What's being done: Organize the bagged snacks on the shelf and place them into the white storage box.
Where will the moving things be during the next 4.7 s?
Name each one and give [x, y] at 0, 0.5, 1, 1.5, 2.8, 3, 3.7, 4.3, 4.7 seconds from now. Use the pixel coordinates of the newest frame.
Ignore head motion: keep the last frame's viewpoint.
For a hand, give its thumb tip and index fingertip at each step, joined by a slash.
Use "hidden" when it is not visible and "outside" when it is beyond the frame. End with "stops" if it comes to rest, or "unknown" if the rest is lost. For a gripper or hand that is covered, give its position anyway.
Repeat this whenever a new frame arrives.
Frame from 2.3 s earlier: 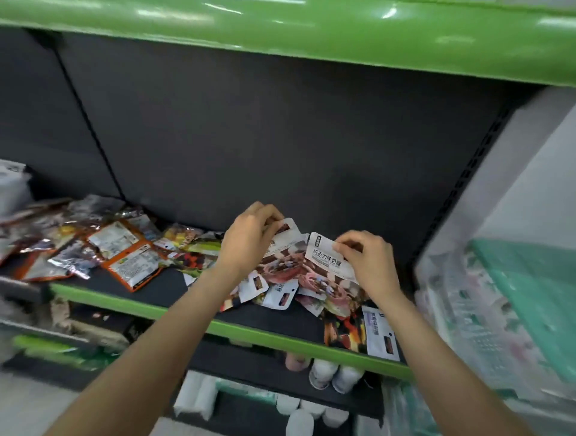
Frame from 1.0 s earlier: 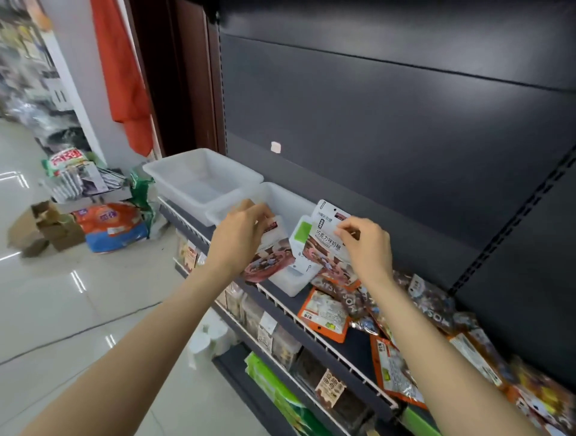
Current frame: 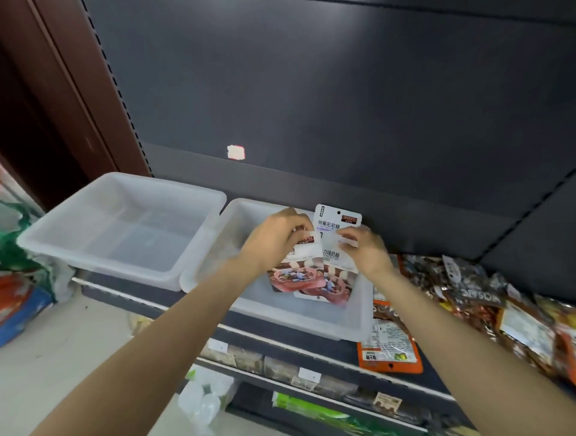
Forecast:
pink chocolate candy pouch: [297, 268] [320, 291] [335, 296] stops
pink chocolate candy pouch: [336, 274] [350, 259] hidden hidden hidden hidden hidden hidden hidden
left hand: [304, 229]/[309, 232] [328, 253]/[343, 248] [362, 246]/[362, 242] outside outside outside outside outside outside
right hand: [342, 245]/[337, 234] [359, 274]/[366, 252] [404, 273]/[402, 257] outside outside outside outside outside outside

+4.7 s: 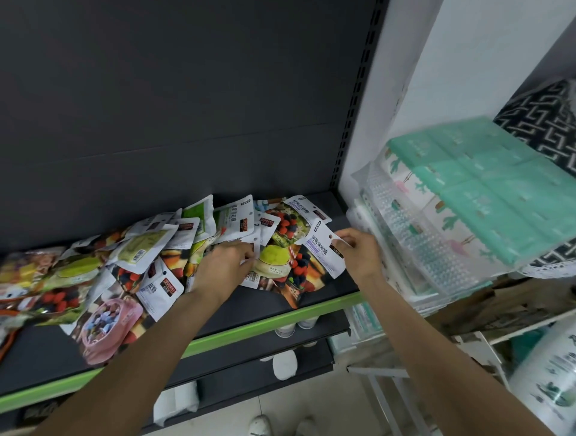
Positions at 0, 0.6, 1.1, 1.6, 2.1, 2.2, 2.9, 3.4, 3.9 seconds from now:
purple and white raspberry candy pouch: [249, 249] [211, 238] outside hidden hidden hidden outside hidden hidden
raspberry candy pouch with orange fruit picture: [311, 263] [276, 218] outside outside outside outside outside outside outside
left hand: [253, 257]/[251, 252] [170, 202]/[165, 211] outside unknown
right hand: [334, 243]/[330, 239] [288, 196]/[283, 195] outside outside outside outside outside outside outside

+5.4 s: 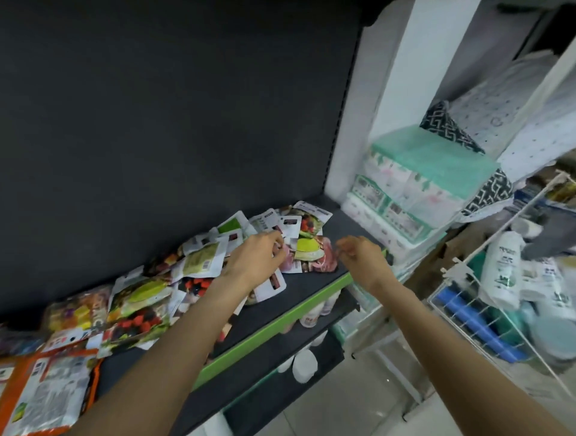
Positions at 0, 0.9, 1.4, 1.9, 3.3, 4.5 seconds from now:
pink chocolate candy pouch: [288, 232] [288, 232] [292, 238] [295, 239] outside hidden
raspberry gummy pouch with berry bowl picture: [308, 220] [308, 220] [305, 215] [315, 204] outside hidden
left hand: [282, 246]/[282, 241] [296, 242]/[285, 211] [295, 245]/[285, 212] [294, 220]/[292, 220] outside unknown
right hand: [343, 251]/[341, 255] [307, 234]/[321, 206] [312, 210]/[316, 202] [330, 197]/[326, 192] outside unknown

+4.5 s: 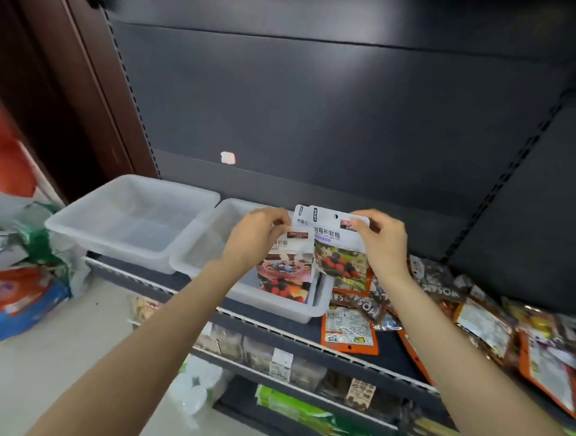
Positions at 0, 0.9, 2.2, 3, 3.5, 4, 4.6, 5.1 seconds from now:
pink chocolate candy pouch: [286, 259] [290, 277] [297, 253] stops
raspberry gummy pouch with berry bowl picture: [340, 250] [303, 220] [291, 277] stops
left hand: [284, 225]/[286, 229] [278, 253]/[274, 240] [533, 331]/[531, 321] outside outside outside outside outside
right hand: [355, 217]/[348, 216] [334, 197]/[327, 193] outside outside outside outside outside outside

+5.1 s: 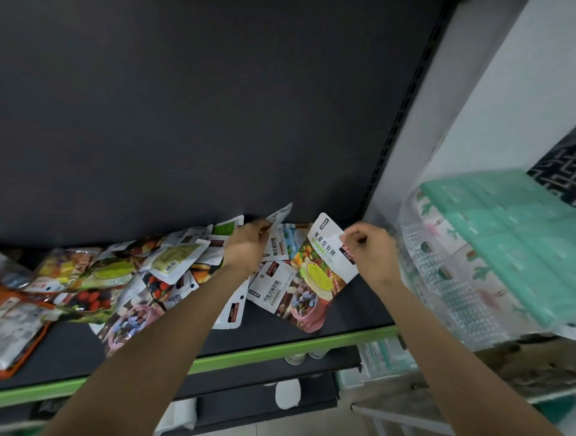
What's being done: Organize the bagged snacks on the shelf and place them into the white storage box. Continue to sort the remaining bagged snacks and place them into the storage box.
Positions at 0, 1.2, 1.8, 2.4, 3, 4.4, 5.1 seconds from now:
green star gummy pouch: [272, 223] outside outside outside outside outside hidden
green star gummy pouch: [322, 259] outside outside outside outside hidden hidden
left hand: [265, 227]/[269, 225] outside outside outside outside outside outside
right hand: [342, 235]/[341, 238] outside outside outside outside outside outside

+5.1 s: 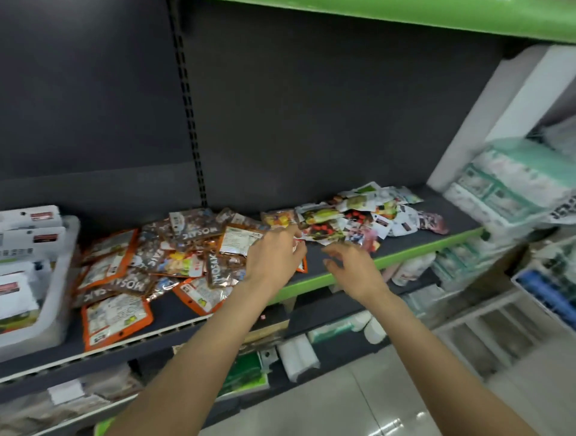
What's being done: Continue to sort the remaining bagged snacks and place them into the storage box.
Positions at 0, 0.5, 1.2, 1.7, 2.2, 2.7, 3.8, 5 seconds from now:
purple-backed berry gummy pouch: hidden [327, 202] [327, 202] [327, 202] [331, 210] [331, 211] [358, 201] outside
green-backed gummy pouch: [320, 216] [320, 216] [330, 217] [350, 217] [357, 214] [361, 213] [367, 196] outside
left hand: [301, 236]/[300, 228] [320, 233]/[314, 216] [306, 244]/[294, 222] [322, 242]/[314, 216] [315, 234]/[313, 215] [317, 235]/[313, 215] [329, 211]/[326, 210] outside
right hand: [325, 258]/[321, 248] [347, 228]/[347, 210] [321, 232]/[316, 215] [351, 225]/[346, 216] [366, 227]/[353, 215] [368, 224]/[356, 213] [381, 190]/[376, 185] outside

